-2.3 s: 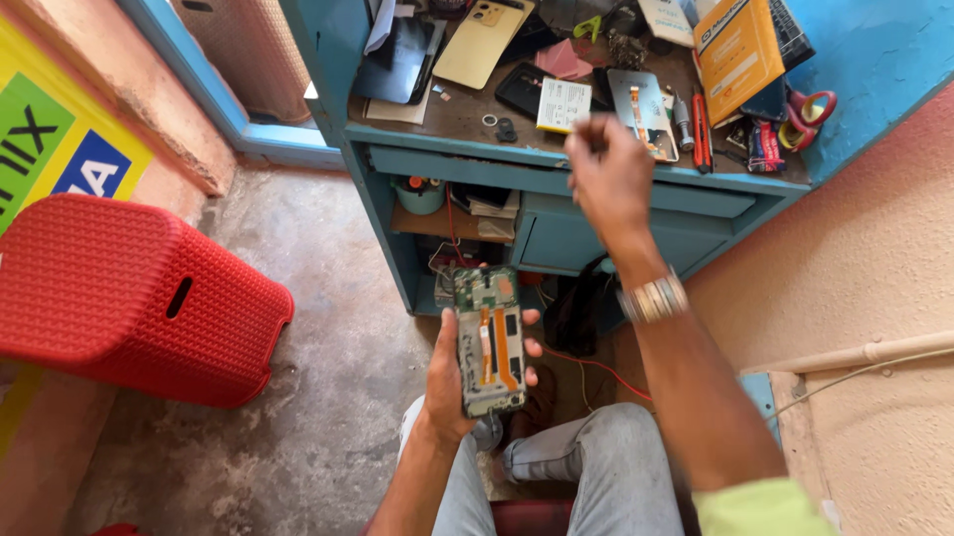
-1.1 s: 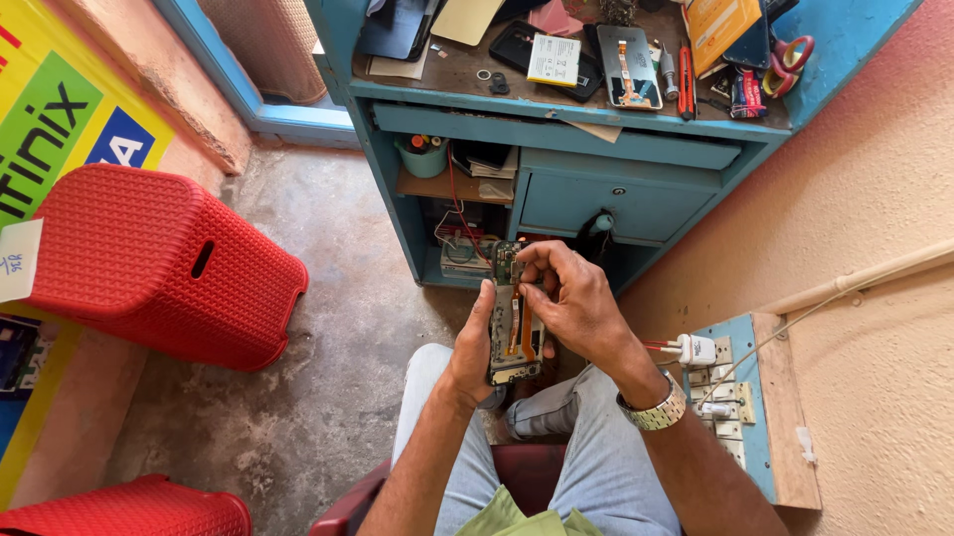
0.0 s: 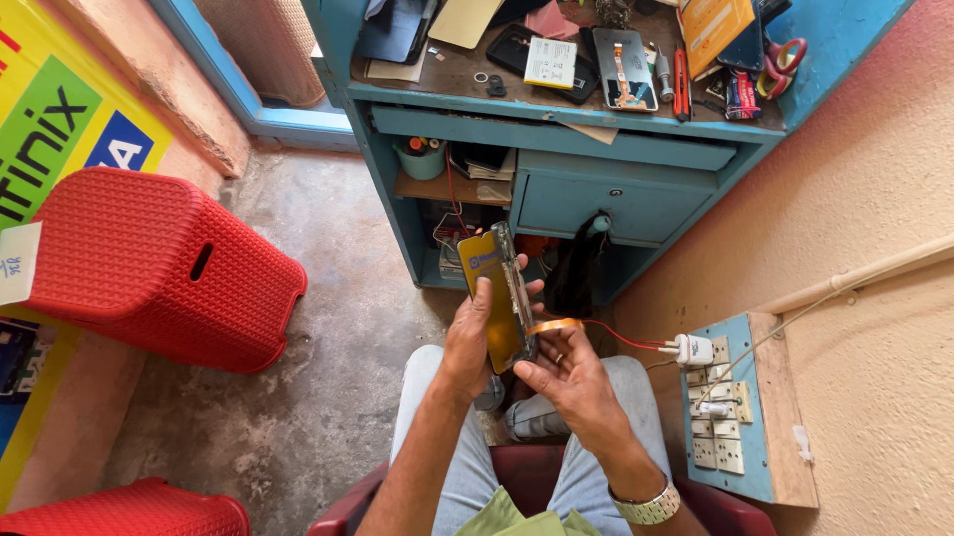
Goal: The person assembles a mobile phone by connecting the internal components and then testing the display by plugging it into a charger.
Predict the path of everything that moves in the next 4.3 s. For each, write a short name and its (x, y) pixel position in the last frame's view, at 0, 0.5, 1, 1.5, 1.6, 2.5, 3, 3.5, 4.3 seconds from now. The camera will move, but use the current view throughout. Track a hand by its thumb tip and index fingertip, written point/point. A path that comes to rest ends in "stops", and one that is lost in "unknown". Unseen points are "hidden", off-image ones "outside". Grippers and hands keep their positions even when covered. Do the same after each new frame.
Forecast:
opened phone chassis: (514, 293) (551, 239) (644, 215) (641, 215) (624, 205) (474, 286) (472, 311) stops
yellow-backed display panel: (487, 298) (521, 332) (496, 37) (517, 6) (510, 15) stops
silver-backed display panel: (625, 70) (625, 70) (625, 70) (625, 70) (625, 70) (618, 67) (623, 65) (627, 56) (666, 24)
left hand: (481, 281)/(517, 261) (516, 305)/(536, 303) (492, 18)/(492, 18) outside outside (464, 260)/(466, 247) (461, 285)/(465, 274) (460, 290)/(462, 281) (460, 290)/(469, 273)
right hand: (520, 366)/(536, 329) (544, 317)/(572, 284) (627, 289)/(659, 259) (628, 289)/(660, 257) (615, 273)/(647, 243) (611, 100)/(670, 84) (601, 99)/(666, 83) (639, 58)/(650, 66) (705, 23)/(687, 35)

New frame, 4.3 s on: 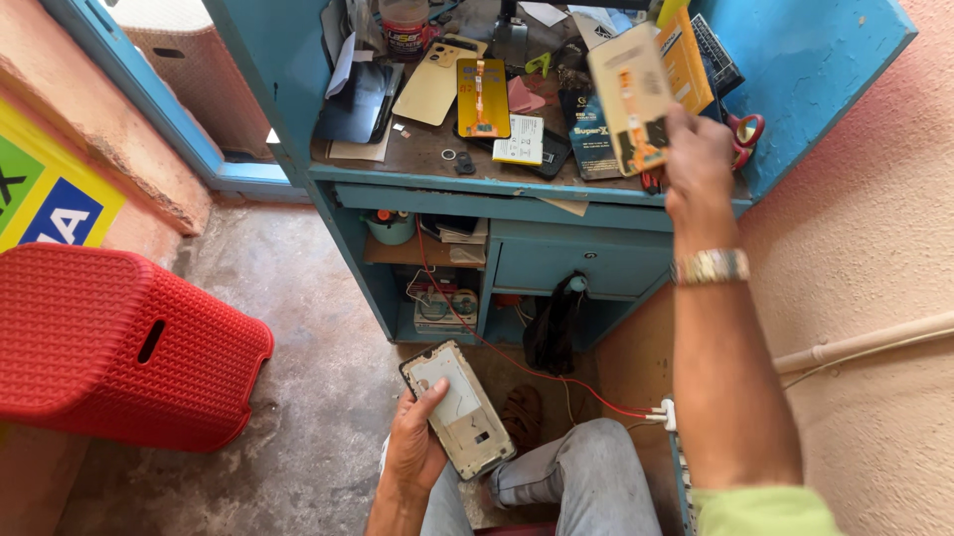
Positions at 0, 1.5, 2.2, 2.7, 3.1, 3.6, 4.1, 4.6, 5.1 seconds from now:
opened phone chassis: (458, 409) (486, 423) (507, 443) (503, 435) (520, 422) (515, 395) (546, 459) (543, 473) (543, 476)
silver-backed display panel: (635, 100) (558, 427) (519, 424) (504, 422) (521, 411) hidden hidden hidden hidden
left hand: (442, 381)/(451, 359) (406, 380)/(483, 351) (442, 399)/(494, 354) (476, 407)/(509, 368) (481, 402)/(479, 351) (516, 423)/(514, 379) (518, 487)/(523, 437) (520, 483)/(520, 464) (524, 491)/(527, 471)
right hand: (673, 106)/(656, 115) (585, 510)/(584, 462) (512, 502)/(532, 454) (556, 475)/(551, 436) (568, 464)/(557, 445) (531, 476)/(550, 442) (592, 447)/(572, 432) (575, 470)/(562, 449) (573, 470)/(570, 452)

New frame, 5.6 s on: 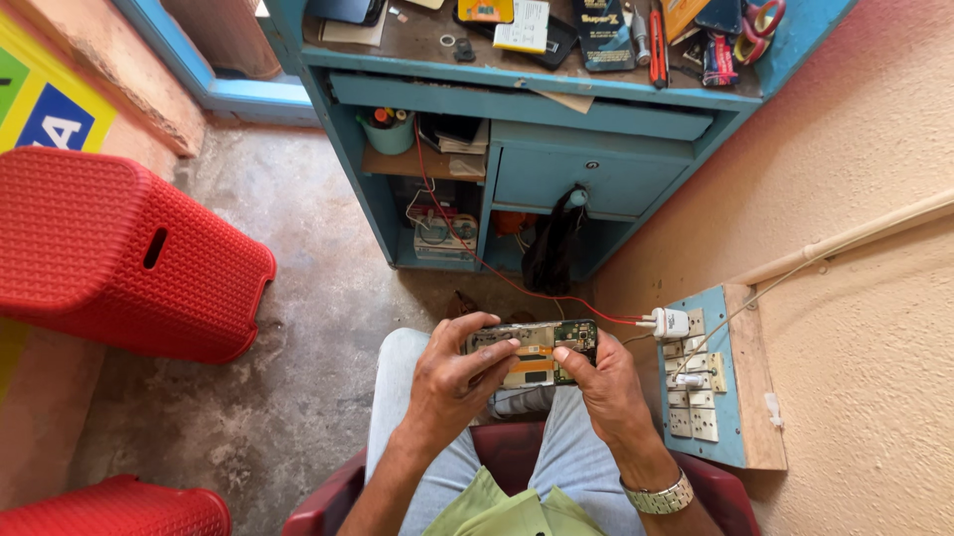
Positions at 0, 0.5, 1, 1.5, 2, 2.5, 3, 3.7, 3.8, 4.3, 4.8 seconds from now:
opened phone chassis: (531, 353) (515, 380) (511, 375) (428, 324) (459, 310) (459, 303) (461, 290) (468, 300) (474, 304) (489, 323) (470, 323)
white phone battery: (522, 27) (522, 27) (522, 27) (522, 27) (514, 11) outside (492, 248) (474, 313) (480, 318) (491, 340) (466, 340)
left hand: (513, 361)/(513, 338) (518, 372)/(522, 346) (515, 348)/(511, 351) (414, 299)/(421, 296) (445, 289)/(451, 287) (432, 280)/(449, 278) (428, 282)/(444, 267) (457, 304)/(458, 280) (458, 307)/(459, 281) (475, 326)/(476, 297) (459, 320)/(452, 298)
right hand: (560, 350)/(553, 339) (548, 345)/(537, 329) (560, 307)/(544, 297) (582, 234)/(579, 228) (500, 30)/(556, 8) outside (520, 244)/(518, 253) (491, 318)/(517, 312) (497, 314)/(511, 303) (508, 295)/(505, 291) (524, 285)/(512, 285)

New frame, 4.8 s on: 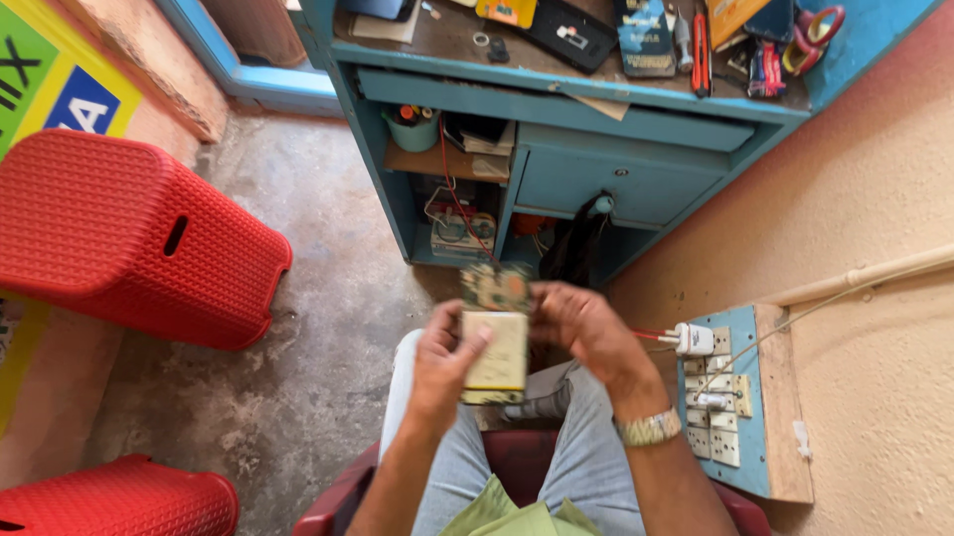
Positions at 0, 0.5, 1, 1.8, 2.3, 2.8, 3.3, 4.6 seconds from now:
opened phone chassis: (495, 333) (402, 370) (426, 393) (531, 349) (532, 362) (469, 273) (470, 285) (530, 297)
white phone battery: (493, 353) (415, 386) (434, 406) (527, 365) (529, 377) (481, 280) (481, 290) hidden
red charging cable: (647, 333) (647, 333) (572, 272) (683, 342) (634, 324) (692, 341) (687, 363) (658, 371)
left hand: (486, 331)/(478, 307) (410, 373)/(410, 333) (433, 397)/(431, 353) (535, 354)/(569, 331) (533, 365)/(569, 327) (457, 264)/(467, 233) (459, 278)/(462, 242) (527, 290)/(513, 259)
right hand: (552, 297)/(539, 295) (515, 345)/(518, 343) (488, 331)/(488, 327) (572, 364)/(550, 342) (649, 231)/(615, 215) (553, 342)/(553, 323) (545, 347)/(553, 328) (547, 340)/(539, 321)

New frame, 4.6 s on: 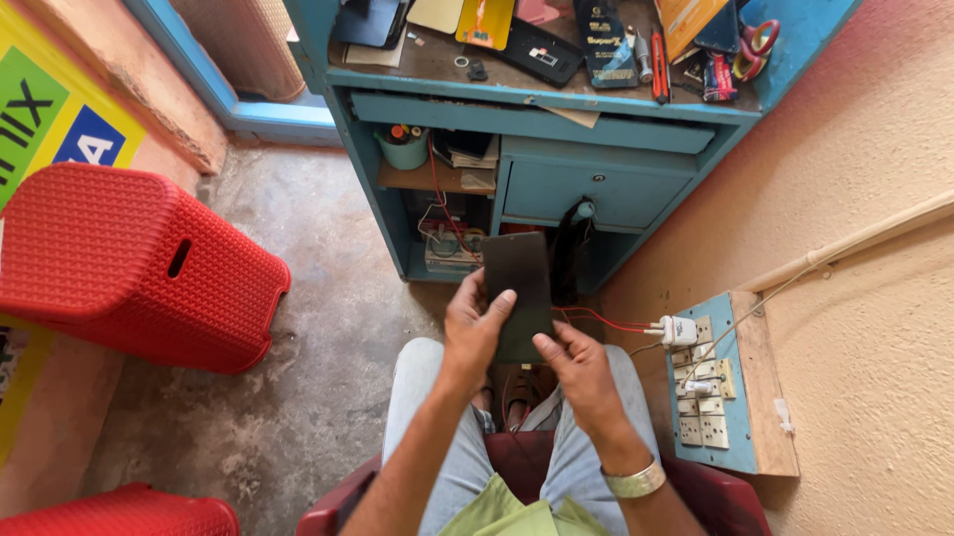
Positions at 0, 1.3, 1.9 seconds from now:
left hand: (513, 290)/(500, 263) (498, 301)/(504, 286) (498, 302)/(503, 284)
right hand: (535, 338)/(527, 321) (533, 349)/(516, 343) (531, 350)/(514, 342)

